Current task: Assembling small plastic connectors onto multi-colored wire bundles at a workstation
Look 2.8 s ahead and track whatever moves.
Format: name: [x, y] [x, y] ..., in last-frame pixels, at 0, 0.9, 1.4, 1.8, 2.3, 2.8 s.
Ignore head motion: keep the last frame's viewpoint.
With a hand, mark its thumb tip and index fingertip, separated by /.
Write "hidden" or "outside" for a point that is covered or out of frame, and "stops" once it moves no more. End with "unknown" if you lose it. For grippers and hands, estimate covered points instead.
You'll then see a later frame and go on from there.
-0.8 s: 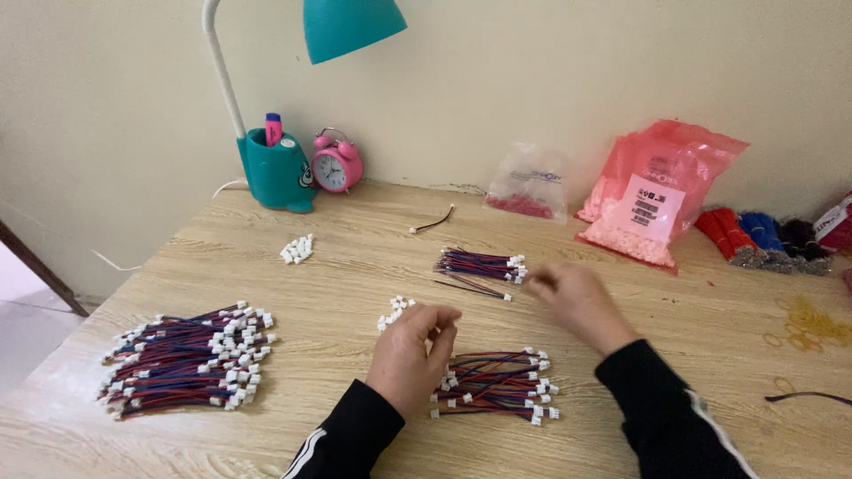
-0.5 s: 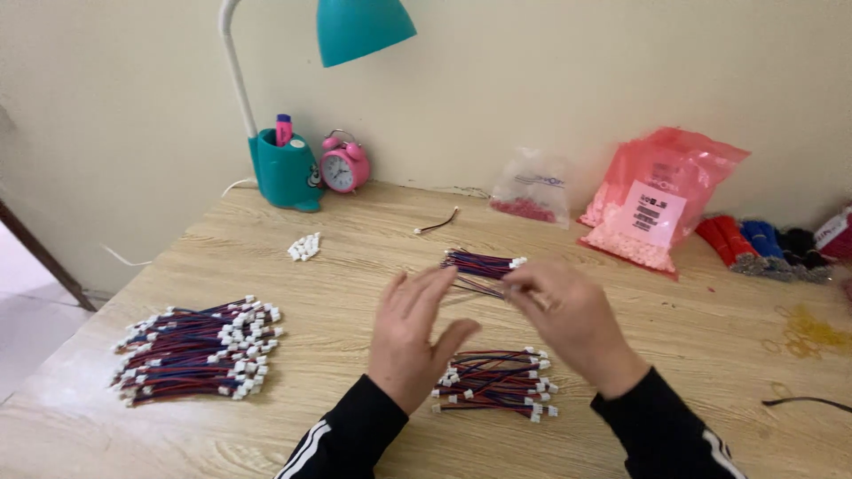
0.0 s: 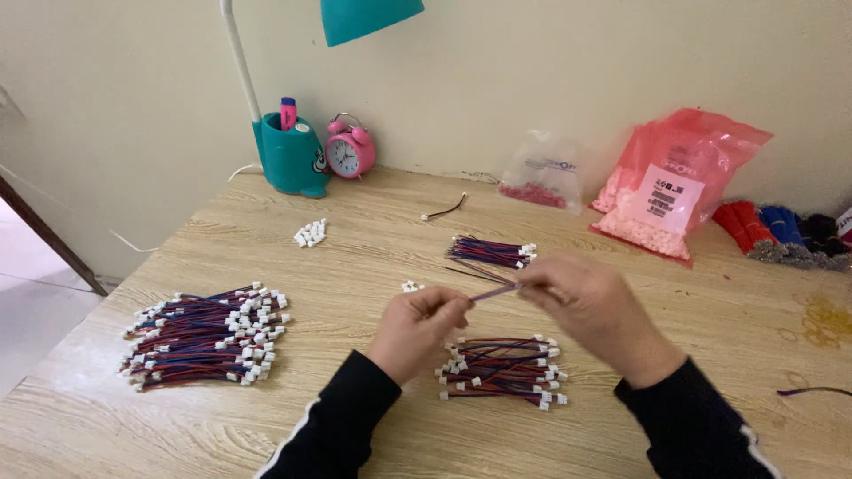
red, blue and black wire bundle with white connector: [494, 291] [492, 304] [483, 302] [481, 311] stops
left hand: [465, 303]/[471, 302] [467, 304]/[467, 296] [466, 299]/[470, 301] [469, 303]/[472, 308] [411, 306]/[412, 292] [434, 316]/[425, 312]
right hand: [522, 290]/[516, 283] [502, 304]/[499, 312] [494, 295]/[490, 315] [482, 304]/[475, 308] [492, 305]/[489, 309] [487, 310]/[490, 323]

